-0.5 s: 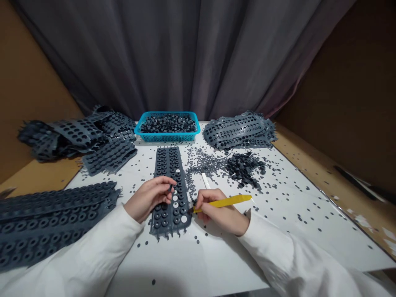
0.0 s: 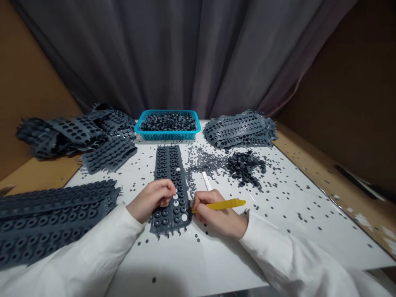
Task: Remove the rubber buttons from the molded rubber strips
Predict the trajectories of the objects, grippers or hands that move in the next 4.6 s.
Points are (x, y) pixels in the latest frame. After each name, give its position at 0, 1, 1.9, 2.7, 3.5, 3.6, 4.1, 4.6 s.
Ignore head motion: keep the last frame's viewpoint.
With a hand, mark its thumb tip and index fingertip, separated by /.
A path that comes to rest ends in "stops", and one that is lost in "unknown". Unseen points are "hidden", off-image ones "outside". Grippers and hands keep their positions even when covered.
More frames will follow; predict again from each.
yellow pen-shaped tool: (219, 205) (218, 205) (216, 197) (214, 194) (215, 194) (215, 194) (216, 193) (218, 195)
small black rubber buttons: hidden hidden (170, 188) (171, 190) (167, 186) (167, 185) (164, 182) (168, 186)
left hand: (173, 193)/(173, 196) (186, 205)/(183, 212) (171, 181)/(177, 182) (181, 197)/(182, 194) (186, 201)/(184, 207) (186, 200)/(185, 206) (179, 180)/(179, 181) (171, 179)/(174, 180)
right hand: (199, 207)/(200, 214) (199, 207)/(202, 214) (197, 199)/(197, 204) (196, 199)/(199, 205) (196, 198)/(199, 205) (196, 198)/(198, 205) (196, 197)/(197, 201) (198, 195)/(196, 197)

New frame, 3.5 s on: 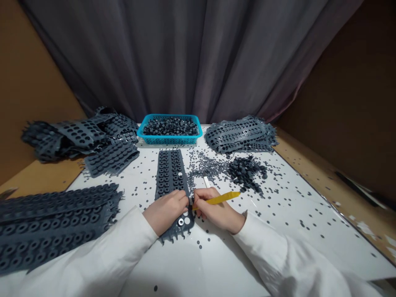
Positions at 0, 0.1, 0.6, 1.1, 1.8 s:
small black rubber buttons: (170, 191) (169, 190) (167, 187) (170, 191) (174, 197)
left hand: (188, 206)/(186, 212) (188, 205)/(186, 211) (182, 185)/(181, 186) (174, 184)/(176, 185) (182, 199)/(186, 199)
right hand: (198, 204)/(201, 211) (198, 203)/(200, 211) (199, 202)/(199, 207) (200, 201)/(198, 203) (196, 198)/(200, 207)

